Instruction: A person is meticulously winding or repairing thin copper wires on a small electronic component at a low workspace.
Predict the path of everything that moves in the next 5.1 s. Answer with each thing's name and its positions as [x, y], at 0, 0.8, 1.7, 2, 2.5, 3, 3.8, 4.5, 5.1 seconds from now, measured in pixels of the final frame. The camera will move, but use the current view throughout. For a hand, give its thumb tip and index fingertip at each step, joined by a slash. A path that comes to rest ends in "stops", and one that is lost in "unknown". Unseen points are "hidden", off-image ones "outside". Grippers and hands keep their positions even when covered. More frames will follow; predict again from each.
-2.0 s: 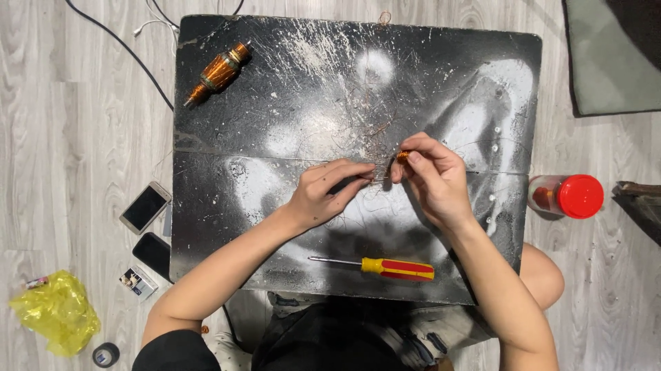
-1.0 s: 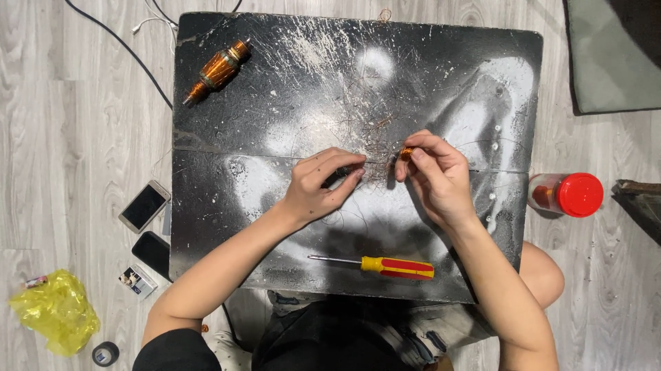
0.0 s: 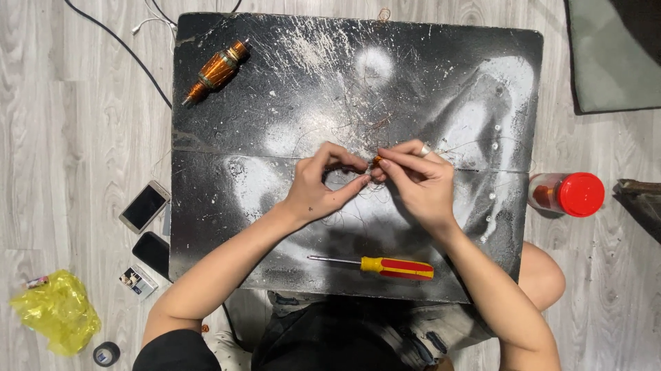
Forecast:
small copper wire coil: [378, 161] [365, 171] [356, 174] [361, 180] [352, 163] [351, 162] [349, 159] [333, 149] [336, 169]
tangle of thin copper wire: [378, 135] [378, 135] [378, 135] [378, 135] [382, 136] [380, 138] [377, 134] [395, 135] [409, 132]
left hand: [369, 176]/[353, 169] [371, 180]/[368, 166] [363, 180]/[356, 169] [368, 185]/[361, 177] [360, 169]/[354, 160] [360, 167]/[355, 162] [355, 163]/[347, 157] [342, 151]/[338, 148] [344, 178]/[343, 171]
right hand: [381, 160]/[379, 150] [370, 171]/[370, 167] [374, 178]/[374, 173] [357, 196]/[369, 171] [385, 162]/[381, 162] [380, 167]/[382, 151] [368, 174]/[367, 174] [404, 143]/[409, 142] [412, 137]/[417, 136]

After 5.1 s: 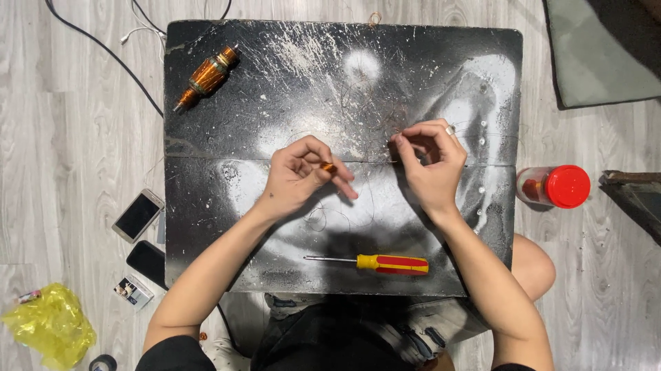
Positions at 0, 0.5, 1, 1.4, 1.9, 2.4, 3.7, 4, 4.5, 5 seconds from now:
small copper wire coil: [327, 167] [355, 174] [351, 169] [351, 161] [355, 170] [356, 176] [361, 181] [355, 183] [358, 185] [360, 187]
tangle of thin copper wire: [398, 130] [406, 142] stops
left hand: [335, 176]/[335, 169] [359, 181]/[354, 167] [356, 175]/[351, 162] [354, 164]/[352, 153] [355, 171]/[359, 159] [353, 174]/[359, 170] [365, 190]/[349, 153] [358, 191]/[342, 147] [348, 216]/[351, 176] [362, 196]/[348, 144]
right hand: [401, 134]/[406, 133] [351, 191]/[358, 184] [360, 178]/[359, 184] [365, 177]/[365, 182] [364, 181]/[365, 186] [363, 182]/[367, 184] [365, 190]/[361, 180] [363, 192]/[362, 189] [355, 201]/[349, 205] [361, 190]/[360, 183]

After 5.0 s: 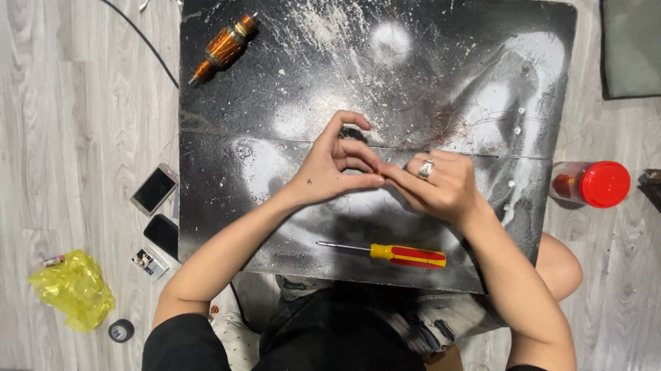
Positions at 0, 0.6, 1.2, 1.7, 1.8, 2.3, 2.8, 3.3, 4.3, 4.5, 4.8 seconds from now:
left hand: [382, 185]/[371, 128] [367, 207]/[381, 160] [382, 187]/[372, 135] [372, 204]/[383, 151] [378, 195]/[380, 136] [366, 207]/[381, 149] [376, 197]/[381, 131] [366, 213]/[385, 157] [382, 215]/[407, 161] [415, 216]/[449, 164] [453, 215]/[482, 163]
right hand: [382, 178]/[381, 171] [370, 201]/[366, 194] [382, 185]/[387, 177] [373, 198]/[369, 192] [381, 188]/[377, 182] [370, 203]/[367, 195] [379, 191]/[374, 180] [371, 206]/[366, 201] [400, 205]/[388, 200] [427, 207]/[411, 204] [455, 208]/[460, 200]

